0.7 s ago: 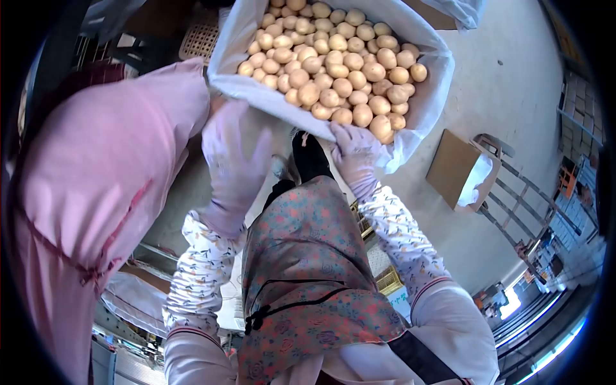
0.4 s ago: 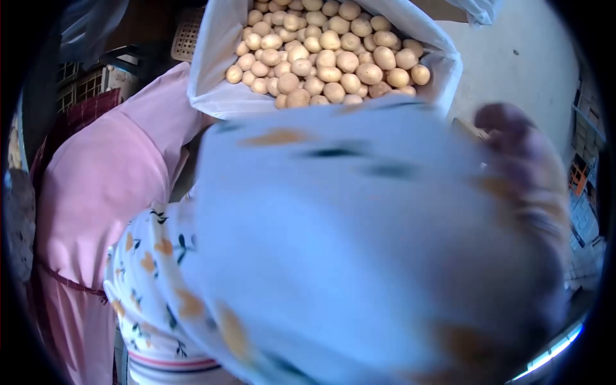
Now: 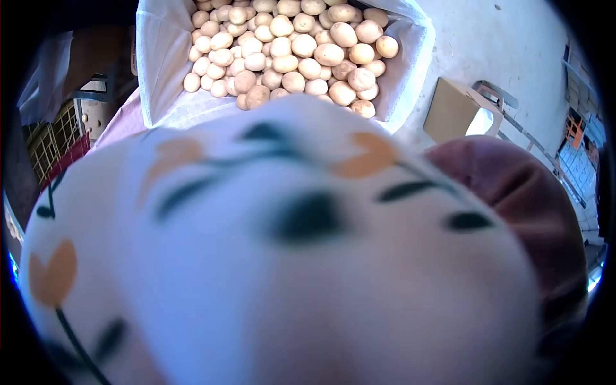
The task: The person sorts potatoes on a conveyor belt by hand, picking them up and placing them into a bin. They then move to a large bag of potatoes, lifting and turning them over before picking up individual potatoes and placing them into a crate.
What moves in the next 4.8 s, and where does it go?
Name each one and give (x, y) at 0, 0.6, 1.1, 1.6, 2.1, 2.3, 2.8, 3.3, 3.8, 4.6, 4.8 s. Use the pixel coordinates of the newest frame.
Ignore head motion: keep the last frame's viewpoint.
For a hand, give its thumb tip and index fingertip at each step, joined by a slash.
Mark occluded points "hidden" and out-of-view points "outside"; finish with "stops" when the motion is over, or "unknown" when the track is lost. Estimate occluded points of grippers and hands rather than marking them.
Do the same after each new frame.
white liner bag of potatoes: (287, 56) (272, 48) (271, 46) (278, 50) (320, 58) (321, 63) (335, 53) (315, 55) (310, 19) (325, 27) (328, 33)
left hand: (355, 224)/(387, 210) (169, 123)/(163, 126) (171, 117)/(179, 115) (170, 118)/(179, 124) (258, 165)/(257, 171) (213, 126)/(201, 127) (199, 101)/(179, 105) (234, 69)/(208, 39) outside outside outside
right hand: (294, 152)/(288, 131) (368, 145)/(367, 149) (352, 142)/(345, 138) (351, 148)/(348, 140) (425, 97)/(418, 99) (424, 97)/(419, 100) (426, 85)/(421, 89) (412, 19)/(421, 22) (280, 90)/(278, 78) (305, 77)/(312, 34) (317, 73)/(318, 39)

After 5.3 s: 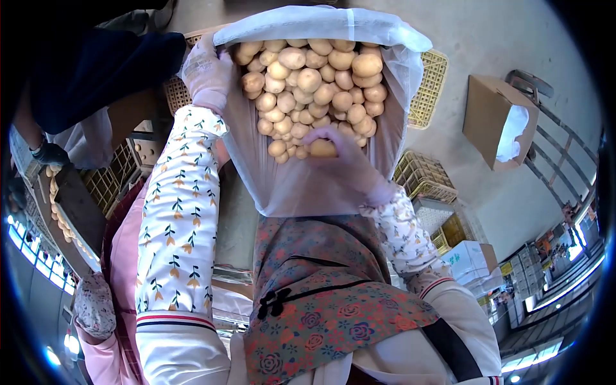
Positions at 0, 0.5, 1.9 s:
white liner bag of potatoes: (313, 104) (300, 115) (217, 328)
large oval yellow potato: (322, 148) hidden (233, 333)
small round yellow potato: hidden (274, 99) (198, 297)
left hand: (224, 44)/(217, 36) (224, 45)/(219, 36) (177, 301)/(185, 275)
right hand: (305, 160)/(304, 133) (276, 78)/(275, 73) (234, 346)/(211, 308)

